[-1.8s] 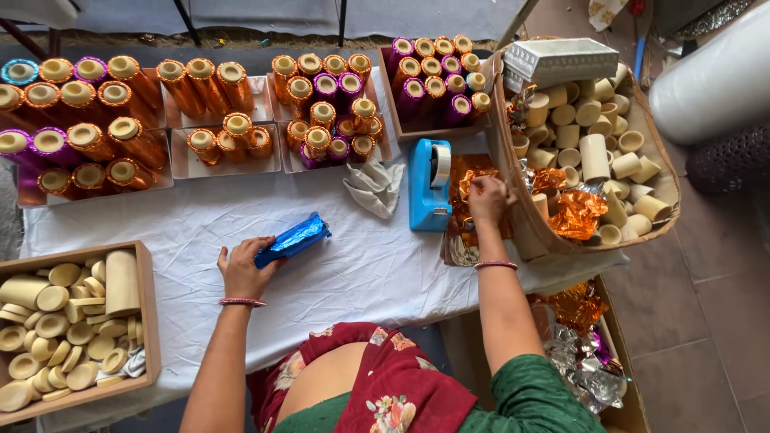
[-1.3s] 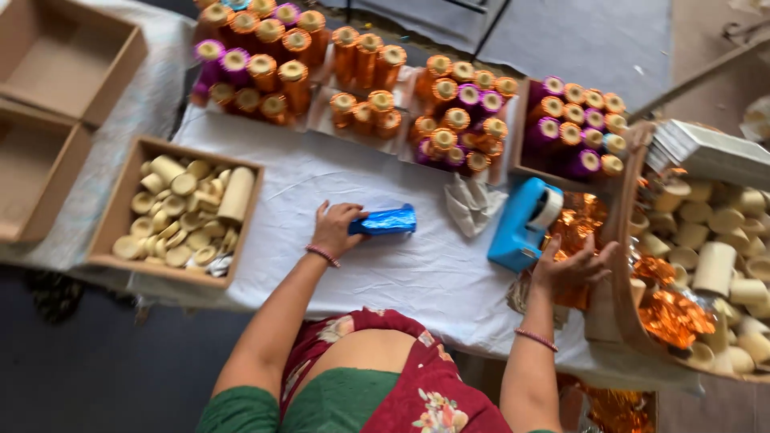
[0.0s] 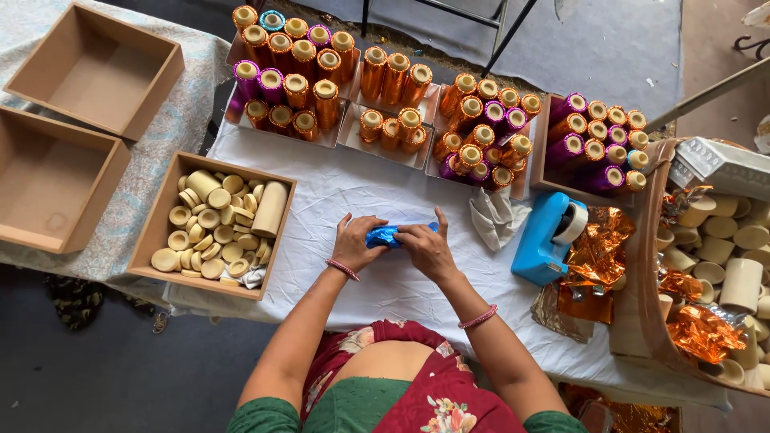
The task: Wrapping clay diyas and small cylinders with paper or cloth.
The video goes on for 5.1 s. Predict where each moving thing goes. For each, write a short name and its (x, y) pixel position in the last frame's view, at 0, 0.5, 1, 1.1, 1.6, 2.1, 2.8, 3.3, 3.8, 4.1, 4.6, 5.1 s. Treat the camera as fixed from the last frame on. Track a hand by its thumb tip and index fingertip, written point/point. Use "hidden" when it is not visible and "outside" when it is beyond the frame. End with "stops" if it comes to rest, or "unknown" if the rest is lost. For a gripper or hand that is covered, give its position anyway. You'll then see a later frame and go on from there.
blue foil-wrapped cylinder: (395, 235) (410, 228) (412, 228) (412, 229) (411, 227) (417, 228) (416, 227) (415, 227) (415, 229) (414, 229) (410, 237) (399, 234)
left hand: (387, 248)/(386, 225) (391, 241)/(396, 230) (393, 238)/(397, 230) (394, 237)/(398, 230) (391, 238)/(396, 230) (395, 239)/(401, 226) (393, 239)/(397, 232) (393, 240)/(397, 231) (392, 241)/(400, 226) (392, 241)/(399, 227) (392, 241)/(398, 229) (390, 242)/(400, 212)
right hand: (403, 242)/(395, 236) (418, 255)/(414, 250) (552, 252)/(565, 251) (522, 241)/(535, 227) (448, 229)/(440, 227) (561, 256)/(563, 257) (560, 257)/(561, 256) (554, 270)/(570, 271) (547, 270)/(560, 278) (550, 270)/(558, 283) (539, 282)/(547, 294) (401, 244)/(403, 226)

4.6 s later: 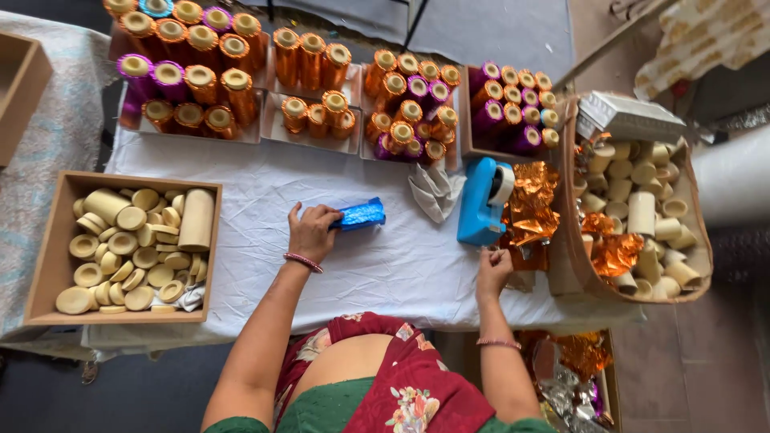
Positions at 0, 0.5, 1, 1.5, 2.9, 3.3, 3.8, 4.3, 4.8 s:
blue foil-wrapped cylinder: (357, 216) (346, 215) (348, 209) stops
left hand: (340, 224)/(344, 211) (338, 225)/(343, 192) (340, 214)/(340, 210) (343, 220)/(344, 215) (346, 208)/(344, 204) (348, 210)/(347, 196) (346, 203)/(343, 205) (345, 207)/(337, 196) (339, 218)/(341, 187)
right hand: (485, 241)/(493, 250) (349, 225)/(348, 207) (349, 218)/(350, 213) (358, 216)/(351, 208) (354, 213)/(353, 207) (356, 209)/(356, 209) (350, 209)/(356, 212) (355, 218)/(354, 188) (359, 229)/(356, 223)

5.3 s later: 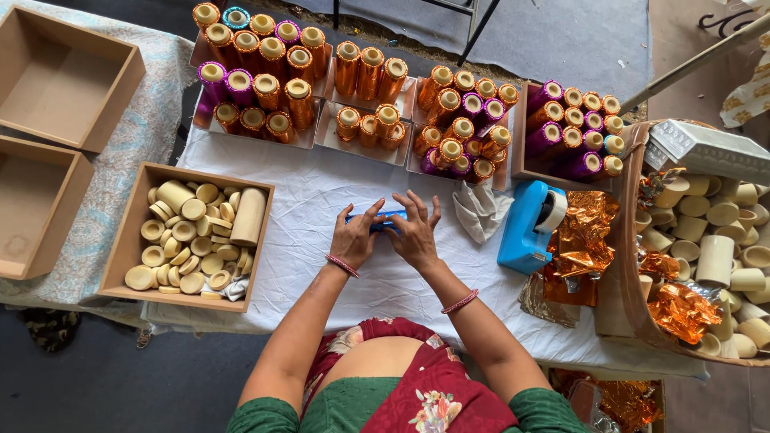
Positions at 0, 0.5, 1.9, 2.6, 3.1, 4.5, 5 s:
blue foil-wrapped cylinder: (383, 220) (381, 220) (392, 230) (400, 230) (398, 231) stops
left hand: (379, 232)/(382, 199) (377, 232)/(374, 197) (393, 241)/(351, 199) (397, 227)/(366, 189) (401, 230)/(368, 191) (402, 242)/(388, 206) (403, 247)/(392, 213)
right hand: (383, 230)/(388, 223) (386, 231)/(385, 221) (398, 246)/(407, 221) (416, 237)/(420, 223) (406, 230)/(413, 219) (407, 238)/(399, 225) (412, 248)/(414, 244)

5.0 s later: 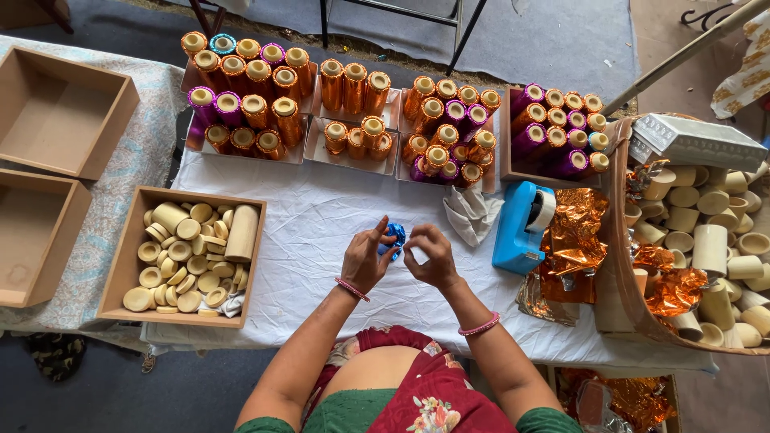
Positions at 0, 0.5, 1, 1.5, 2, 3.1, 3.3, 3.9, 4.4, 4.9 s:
left hand: (397, 249)/(384, 216) (398, 247)/(398, 226) (400, 237)/(381, 213) (401, 238)/(387, 217) (402, 240)/(389, 215) (404, 245)/(389, 199) (402, 248)/(377, 205) (390, 255)/(387, 224) (401, 260)/(387, 219) (398, 249)/(362, 227)
right hand: (406, 250)/(407, 245) (402, 232)/(401, 226) (408, 229)/(407, 233) (400, 229)/(406, 237) (405, 230)/(420, 249) (425, 229)/(415, 256) (420, 244)/(400, 255) (386, 258)/(393, 256) (401, 242)/(397, 222) (400, 256)/(409, 253)

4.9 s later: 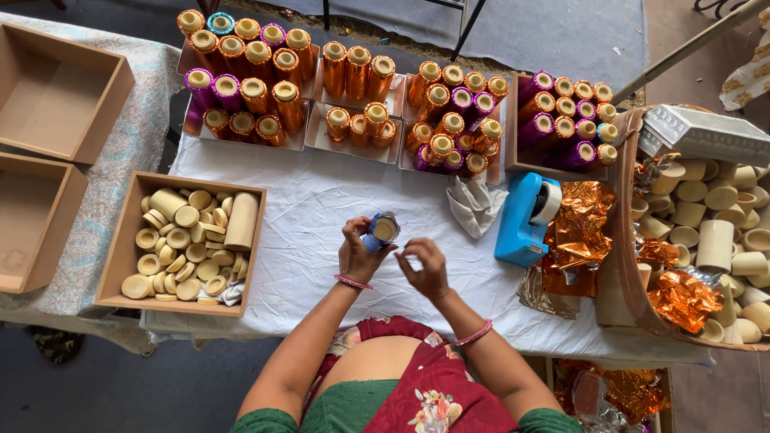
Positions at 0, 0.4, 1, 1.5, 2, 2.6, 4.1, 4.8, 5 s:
blue foil-wrapped cylinder: (381, 231) (386, 232) (381, 232) (381, 230) (382, 226) (385, 227) (395, 226) stops
left hand: (397, 244)/(361, 222) (389, 246)/(367, 233) (390, 247)/(364, 234) (387, 245)/(371, 235) (387, 245)/(378, 232) (388, 246)/(383, 238) (388, 240)/(391, 235) stops
right hand: (400, 252)/(409, 249) (390, 250)/(395, 244) (388, 248)/(391, 238) (383, 252)/(386, 243) (386, 247)/(387, 240) (388, 250)/(395, 237) (402, 245)/(407, 236) (397, 243)/(399, 237) (396, 244)/(400, 234)

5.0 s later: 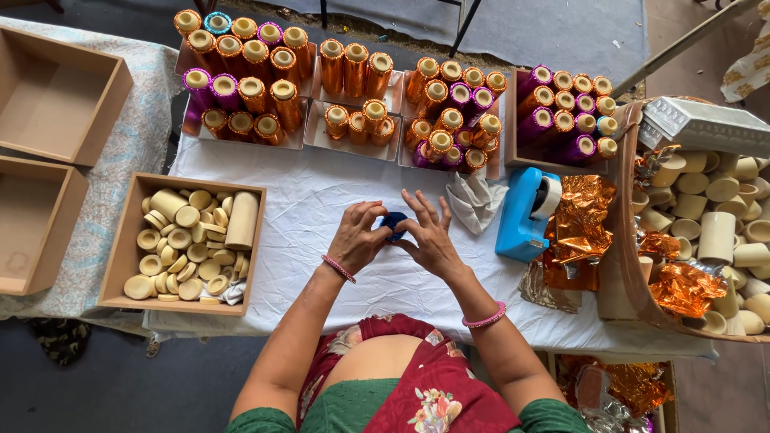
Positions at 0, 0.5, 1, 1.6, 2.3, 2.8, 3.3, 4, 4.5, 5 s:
left hand: (390, 238)/(387, 232) (390, 238)/(391, 230) (393, 237)/(394, 229) (392, 239)/(394, 232) (399, 246)/(393, 234) (396, 240)/(396, 231) (398, 241)/(395, 229) (397, 242)/(384, 210) (401, 245)/(394, 215) (400, 242)/(397, 214)
right hand: (394, 244)/(397, 234) (398, 248)/(405, 236) (404, 244)/(405, 236) (408, 243)/(411, 239) (405, 242)/(408, 230) (401, 248)/(407, 238) (401, 246)/(406, 236) (395, 247)/(403, 228) (407, 228)/(407, 220) (413, 222)/(409, 211)

